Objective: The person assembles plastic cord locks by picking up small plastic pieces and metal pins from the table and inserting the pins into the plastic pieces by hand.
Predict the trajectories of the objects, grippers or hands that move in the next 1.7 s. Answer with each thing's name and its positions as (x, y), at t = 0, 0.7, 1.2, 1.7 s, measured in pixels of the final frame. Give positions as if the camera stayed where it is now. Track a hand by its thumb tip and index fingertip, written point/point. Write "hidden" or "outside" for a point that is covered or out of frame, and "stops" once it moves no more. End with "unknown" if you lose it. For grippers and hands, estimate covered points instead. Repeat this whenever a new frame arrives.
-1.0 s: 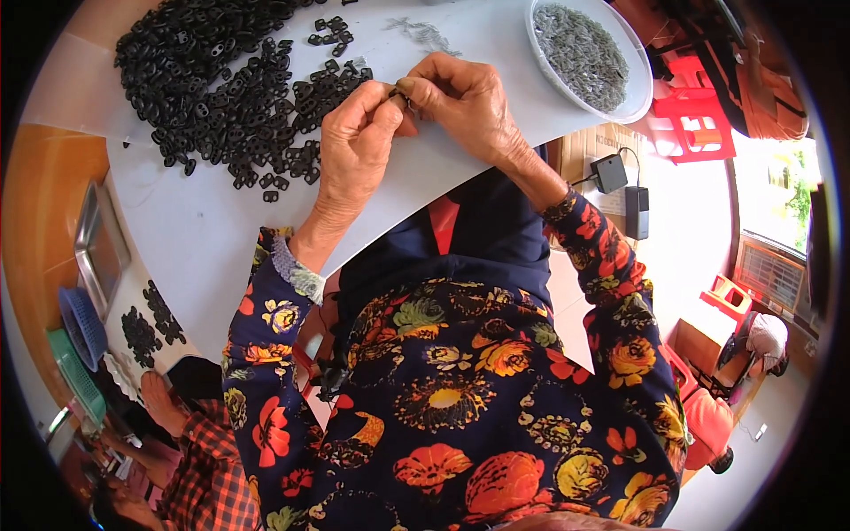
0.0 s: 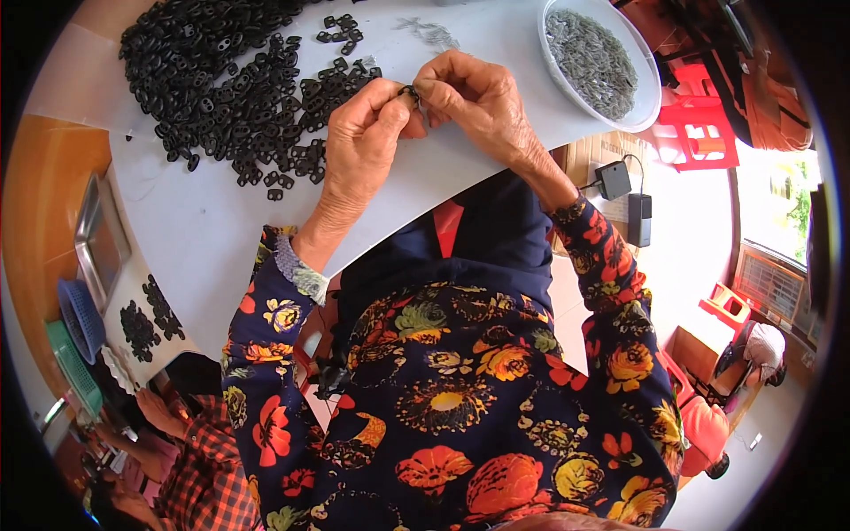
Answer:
left hand: (405, 100)/(418, 108) (380, 81)/(383, 93) (312, 86)/(300, 85) (291, 66)/(284, 70)

